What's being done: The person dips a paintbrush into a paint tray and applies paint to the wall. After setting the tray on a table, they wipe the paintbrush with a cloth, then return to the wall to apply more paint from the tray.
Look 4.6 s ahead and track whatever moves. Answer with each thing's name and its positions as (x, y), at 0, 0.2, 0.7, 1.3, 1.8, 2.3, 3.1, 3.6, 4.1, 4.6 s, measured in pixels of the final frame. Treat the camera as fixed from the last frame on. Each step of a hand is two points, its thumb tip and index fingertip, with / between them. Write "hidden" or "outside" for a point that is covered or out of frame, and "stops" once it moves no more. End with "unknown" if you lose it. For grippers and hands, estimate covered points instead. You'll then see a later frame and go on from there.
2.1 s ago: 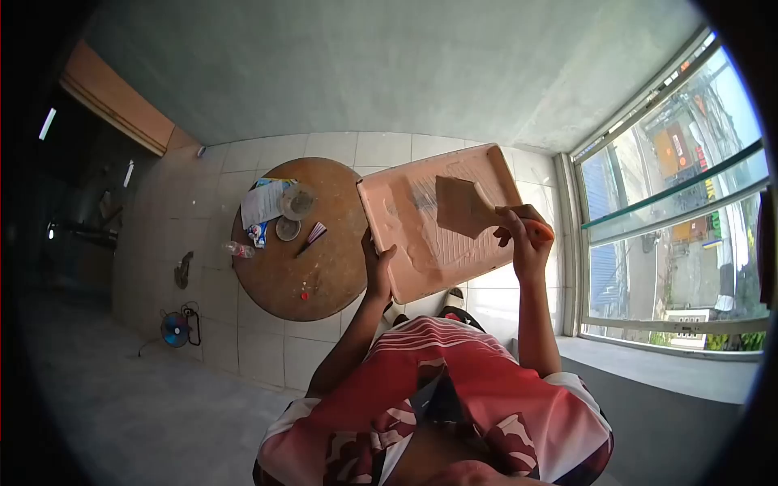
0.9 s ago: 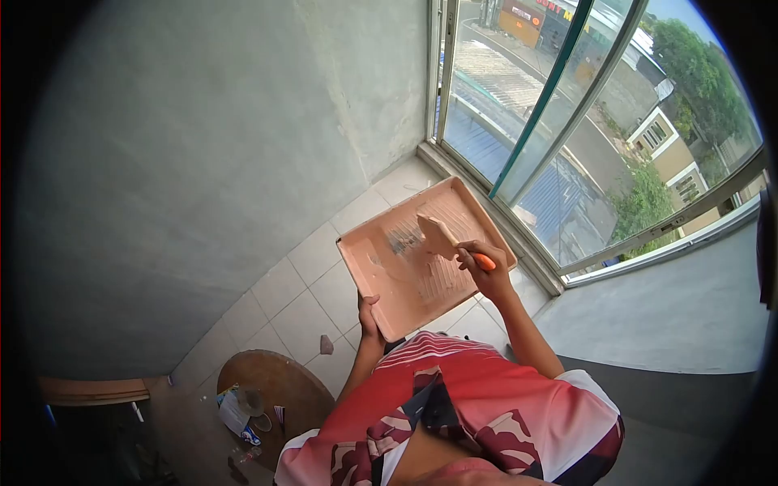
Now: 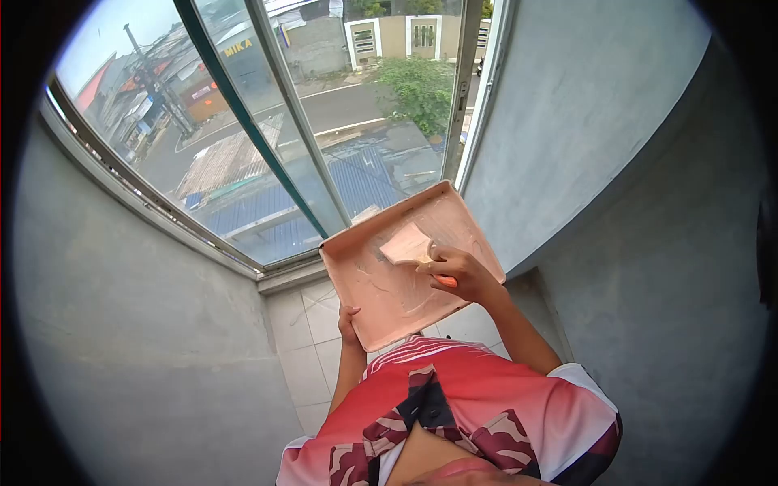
peach paint tray: (411, 265) (458, 246) (489, 239) (478, 246) (458, 265) (460, 262) (458, 272) (459, 287) (457, 299) (453, 303)
wide paintbrush with orange-tipped handle: (422, 256) (481, 231) (530, 238) (498, 324) (461, 360) (487, 342) (465, 317) (467, 363) (436, 366) (428, 376)
left hand: (358, 311)/(360, 286) (395, 271)/(404, 254) (434, 219)/(448, 219) (455, 203)/(477, 217) (443, 220)/(465, 235) (442, 217)/(463, 233) (444, 229)/(465, 239) (443, 239)/(467, 249) (445, 244)/(467, 257) (450, 245)/(456, 257)
right hand: (434, 283)/(423, 271) (489, 257)/(483, 242) (550, 242)/(543, 244) (512, 350)/(507, 342) (471, 386)/(468, 378) (488, 374)/(488, 364) (480, 332)/(475, 331) (473, 393)/(472, 389) (431, 394)/(427, 388) (419, 402)/(419, 399)

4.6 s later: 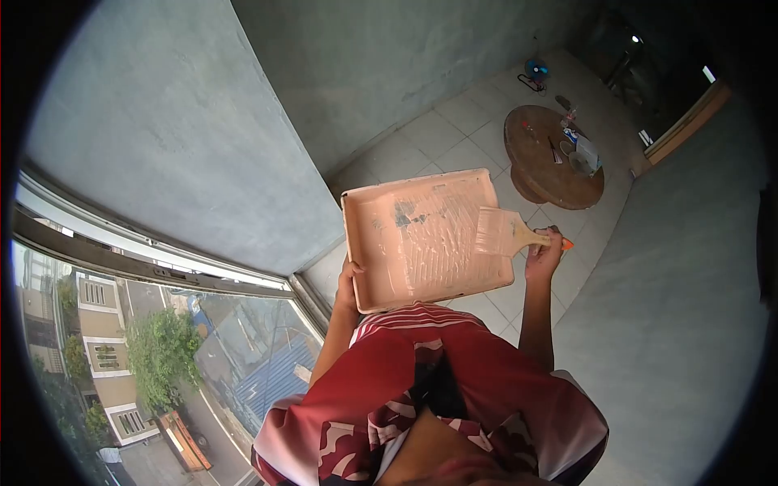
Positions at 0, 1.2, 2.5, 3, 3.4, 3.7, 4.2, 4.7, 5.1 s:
peach paint tray: (425, 241) (409, 237) (304, 244) (307, 242) (312, 243) (311, 244) (313, 246) (312, 248) (315, 242)
wide paintbrush with orange-tipped handle: (519, 234) (483, 207) hidden hidden hidden hidden hidden hidden hidden
left hand: (358, 266)/(367, 256) (364, 288)/(358, 257) (284, 324)/(269, 302) (288, 318)/(274, 296) stops
right hand: (550, 230)/(546, 232) (506, 196)/(502, 194) unknown

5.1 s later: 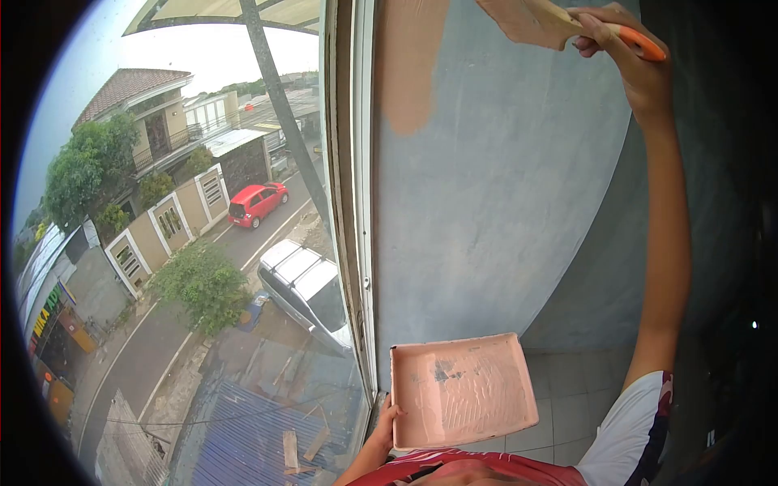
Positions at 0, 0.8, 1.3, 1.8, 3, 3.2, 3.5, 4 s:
peach paint tray: (462, 390) (456, 397) (447, 385) (451, 387) (463, 383) (460, 386) stops
wide paintbrush with orange-tipped handle: (557, 23) (517, 367) (528, 362) (512, 383) (448, 97) (431, 83) (402, 100) (403, 82)
left hand: (402, 412)/(405, 393) (389, 403)/(395, 389) (385, 402)/(390, 391) (389, 402)/(398, 391) (411, 424)/(407, 401) (407, 420)/(403, 396) (401, 415)/(399, 389) (397, 412)/(398, 387)
right hand: (593, 21)/(579, 17) (537, 371)/(530, 370) (555, 367)/(547, 363) (539, 372)/(539, 377) (451, 116)/(450, 105) (446, 102)/(448, 104) (407, 128)/(414, 133) (410, 92)/(404, 85)

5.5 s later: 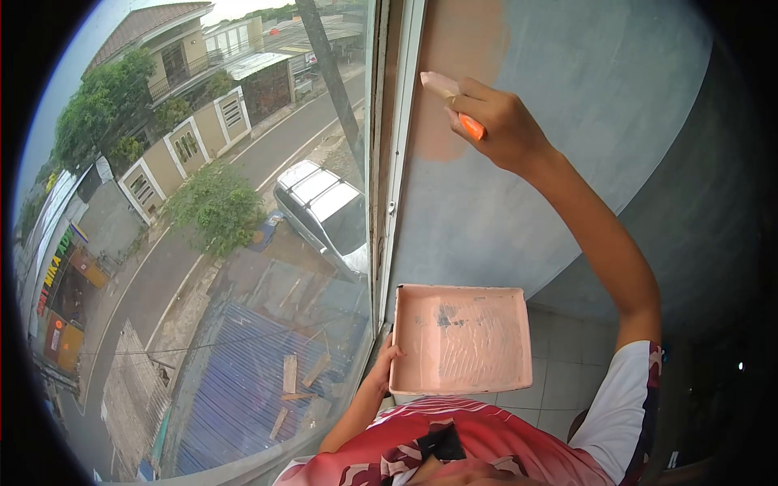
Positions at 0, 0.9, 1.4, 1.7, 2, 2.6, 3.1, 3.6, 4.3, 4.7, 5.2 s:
wide paintbrush with orange-tipped handle: (451, 97) (458, 130) (434, 230) (440, 211) (466, 185) (503, 246) (509, 258) (515, 271) (511, 310) (533, 303) (529, 296)
left hand: (402, 353)/(407, 330) (402, 354)/(405, 333) (402, 354)/(405, 335) (402, 354)/(406, 333) (402, 353)/(407, 333) (403, 352)/(406, 334) (400, 357)/(404, 340) (398, 356)/(407, 348) (400, 355)/(405, 335) stops
right hand: (458, 121)/(465, 122) (452, 167)/(457, 167) (422, 254)/(429, 252) (439, 219)/(436, 215) (464, 182)/(474, 192) (520, 230)/(511, 236) (540, 243)/(527, 247) (548, 259)/(537, 261) (540, 299)/(531, 301) (571, 305)/(558, 304) (563, 301)/(548, 306)

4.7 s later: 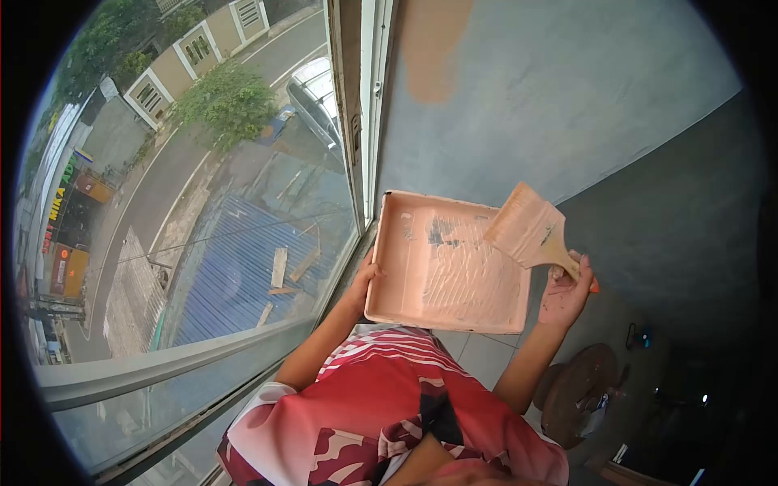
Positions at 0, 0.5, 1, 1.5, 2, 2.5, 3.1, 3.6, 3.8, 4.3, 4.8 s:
wide paintbrush with orange-tipped handle: (547, 244) (545, 234) (508, 264) (488, 233) (522, 218) (620, 134) (560, 199) hidden hidden hidden hidden
right hand: (592, 263)/(577, 257) (586, 255)/(566, 256) (538, 252)/(526, 260) (524, 208)/(514, 220) (571, 230)/(548, 225) (666, 208)/(649, 188) (572, 185)/(581, 188) unknown

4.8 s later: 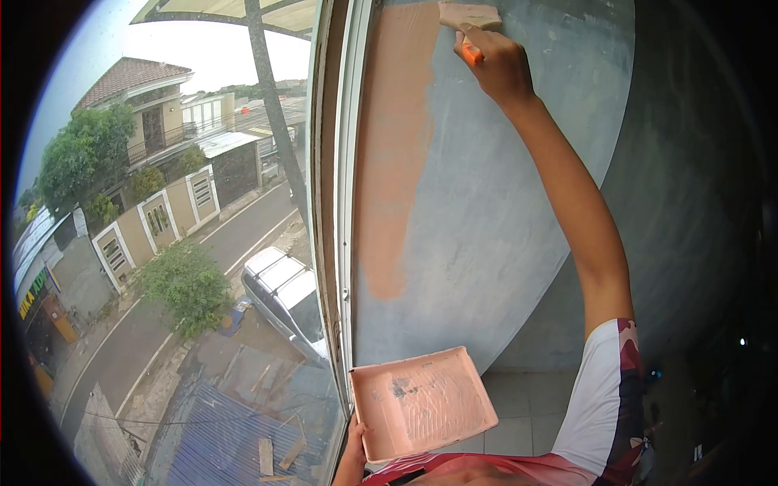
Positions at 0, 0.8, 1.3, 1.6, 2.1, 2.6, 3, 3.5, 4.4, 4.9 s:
wide paintbrush with orange-tipped handle: (469, 27) (446, 164) (492, 105) (454, 84) (443, 98) (424, 167) (431, 116) (446, 115) (441, 204) (432, 195)
right hand: (458, 39)/(463, 28) (445, 186)/(447, 178) (486, 117)/(490, 110) (446, 102)/(448, 86) (444, 124)/(442, 114) (427, 191)/(427, 180) (448, 134)/(433, 121) (456, 129)/(442, 116) (440, 225)/(437, 212) (427, 221)/(422, 213)

